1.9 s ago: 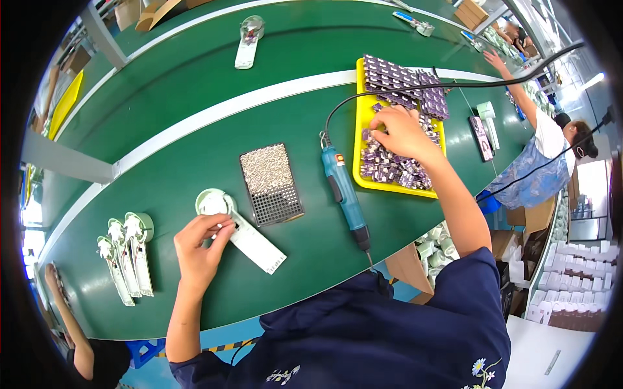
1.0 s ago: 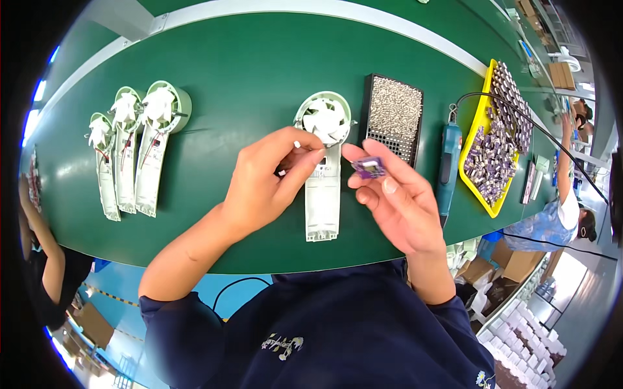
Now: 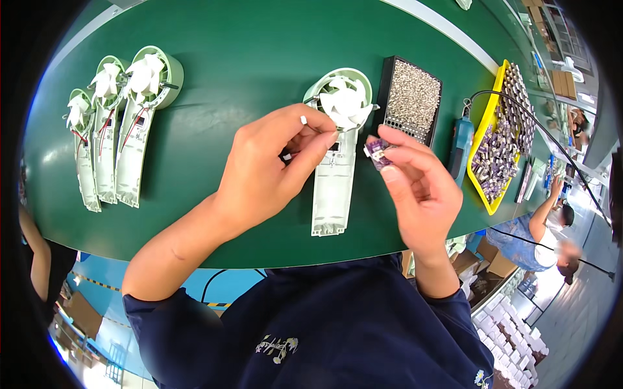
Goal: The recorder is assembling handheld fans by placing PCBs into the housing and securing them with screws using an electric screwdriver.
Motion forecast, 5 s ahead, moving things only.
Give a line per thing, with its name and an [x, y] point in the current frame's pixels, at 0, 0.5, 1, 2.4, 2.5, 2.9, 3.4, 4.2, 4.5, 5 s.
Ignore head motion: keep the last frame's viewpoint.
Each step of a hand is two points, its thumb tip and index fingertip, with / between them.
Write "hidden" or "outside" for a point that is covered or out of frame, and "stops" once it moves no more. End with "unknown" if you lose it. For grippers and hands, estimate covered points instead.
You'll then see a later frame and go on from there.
pale green handheld fan housing: [338, 148] [336, 146] [334, 147] [334, 144] [337, 142] [335, 145] [330, 145] [324, 143] [325, 142] [331, 144]
small purple circuit board: [379, 153] [338, 156] [337, 158] [333, 160] [336, 159] [338, 157] [333, 156] [324, 154] [326, 153] [331, 156]
teal electric screwdriver: [460, 156] [460, 156] [460, 156] [460, 156] [460, 156] [460, 156] [460, 156] [524, 216] [527, 207] [532, 214]
left hand: [327, 138]/[323, 129] [327, 134]/[324, 126] [325, 139]/[320, 131] [318, 141]/[319, 137] [322, 155]/[328, 144] [317, 163]/[324, 155] [312, 162]/[317, 154] [308, 161]/[313, 153] [307, 161]/[313, 153] [331, 181]/[325, 156]
right hand: [387, 169]/[385, 148] [343, 167]/[348, 144] [342, 170]/[348, 144] [341, 170]/[341, 148] [343, 170]/[345, 149] [450, 166]/[470, 144] [452, 167]/[463, 156] [517, 266]/[551, 189] [519, 264]/[549, 175] [561, 276]/[578, 193]

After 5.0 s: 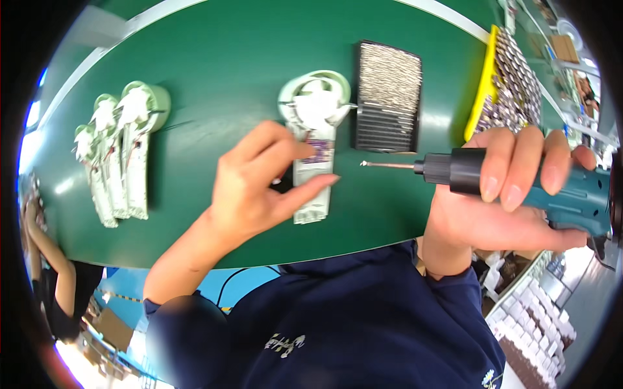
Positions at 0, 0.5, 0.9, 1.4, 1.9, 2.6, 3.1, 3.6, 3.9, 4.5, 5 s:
small purple circuit board: [316, 151] [324, 150] stops
teal electric screwdriver: [535, 187] [484, 142] [479, 144] [475, 159] [451, 231] [453, 213] [462, 205] [456, 199] [459, 212] [460, 222] [461, 211]
left hand: [321, 176]/[308, 152] [315, 167]/[313, 155] [317, 165]/[313, 154] [321, 165]/[315, 153] [323, 167]/[316, 153] [322, 169]/[315, 154] [315, 165]/[319, 155] [315, 165]/[318, 156] [317, 166]/[319, 154] [314, 163]/[319, 153] [313, 163]/[317, 154]
right hand: [580, 260]/[589, 155] [563, 211]/[535, 74] [556, 213]/[533, 75] [549, 224]/[537, 85] [511, 317]/[565, 185] [520, 299]/[559, 165] [536, 282]/[555, 139] [538, 277]/[556, 118] [528, 290]/[561, 132] [519, 308]/[571, 154] [524, 299]/[567, 140]

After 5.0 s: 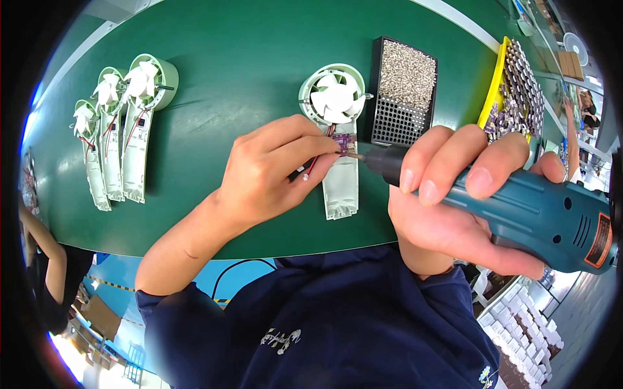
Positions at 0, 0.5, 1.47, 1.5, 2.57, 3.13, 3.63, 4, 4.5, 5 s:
teal electric screwdriver: [506, 204] [508, 210] [503, 169] [503, 168] [505, 218] [496, 231] [494, 240] [481, 246] [482, 242] [487, 238]
left hand: [325, 154]/[332, 145] [330, 158]/[332, 144] [330, 158]/[332, 150] [330, 158]/[332, 150] [335, 159]/[333, 143] [323, 154]/[318, 150] stops
right hand: [528, 299]/[579, 153] [526, 309]/[584, 166] [556, 239]/[553, 121] [555, 238]/[552, 121] [523, 304]/[576, 186] [501, 319]/[566, 193] [494, 333]/[565, 207] [470, 344]/[553, 218] [479, 341]/[554, 218] [486, 337]/[560, 206]

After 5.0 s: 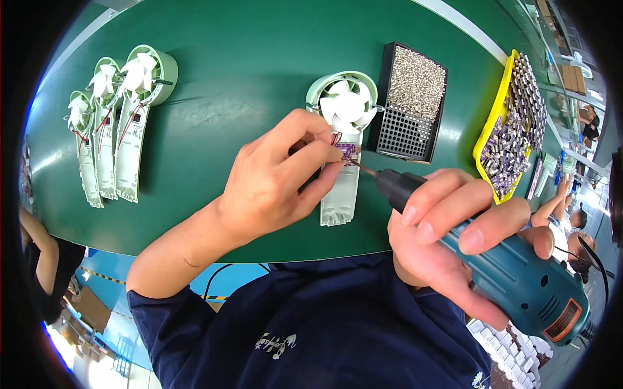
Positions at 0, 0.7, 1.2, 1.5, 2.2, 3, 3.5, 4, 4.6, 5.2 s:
teal electric screwdriver: [494, 258] [493, 255] [497, 251] [498, 251] [517, 238] [524, 226] [524, 234] [517, 256] [484, 273] [482, 273]
left hand: [332, 164]/[329, 156] [331, 164]/[331, 156] [331, 163]/[333, 155] [331, 163]/[334, 156] [337, 178]/[348, 152] [342, 175]/[339, 159] [341, 177]/[348, 149] [337, 167]/[345, 145] [340, 163]/[350, 143] [346, 168]/[354, 144]
right hand: [485, 348]/[565, 235] [491, 345]/[568, 230] [500, 340]/[566, 221] [501, 339]/[566, 217] [528, 314]/[579, 204] [540, 303]/[580, 189] [532, 312]/[582, 196] [507, 335]/[577, 220] [468, 359]/[556, 249] unknown

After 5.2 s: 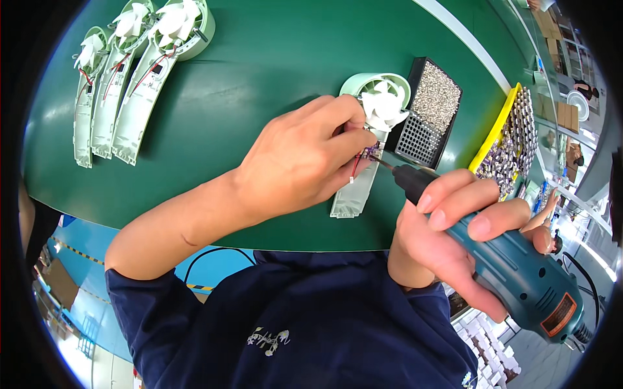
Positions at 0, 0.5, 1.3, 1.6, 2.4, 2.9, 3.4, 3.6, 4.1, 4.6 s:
teal electric screwdriver: [500, 256] [497, 257] [488, 290] [555, 280] [478, 122] stops
left hand: [357, 163]/[373, 141] [357, 162]/[370, 142] [362, 162]/[374, 145] [357, 155]/[367, 138] [352, 155]/[363, 125] [345, 154]/[351, 130] [354, 151]/[353, 132] [352, 151]/[350, 133] [356, 152]/[361, 133] [360, 150]/[363, 130]

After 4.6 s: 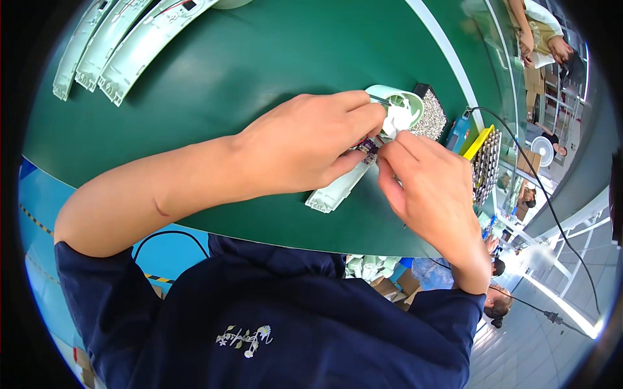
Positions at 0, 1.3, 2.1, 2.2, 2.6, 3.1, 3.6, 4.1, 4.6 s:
pale green handheld fan housing: [368, 146] [372, 151] [379, 142] [377, 143] [367, 144] [363, 144] [357, 152] [386, 149] outside
small purple circuit board: [368, 149] [368, 149] [368, 149] [368, 149] [368, 149] [368, 149] [378, 149] [388, 148] hidden
left hand: [353, 151]/[364, 133] [353, 150]/[384, 100] [357, 143]/[372, 119] [356, 150]/[376, 122] [350, 144]/[372, 118] [354, 149]/[363, 121] [358, 143]/[379, 105] [375, 141]/[389, 98] [382, 115]/[374, 98]
right hand: [386, 167]/[391, 161] [359, 147]/[353, 134] [379, 143]/[379, 131] [382, 143]/[383, 133] [395, 148]/[402, 143] [388, 153]/[394, 138] [397, 158]/[391, 135] [402, 156]/[401, 139] outside

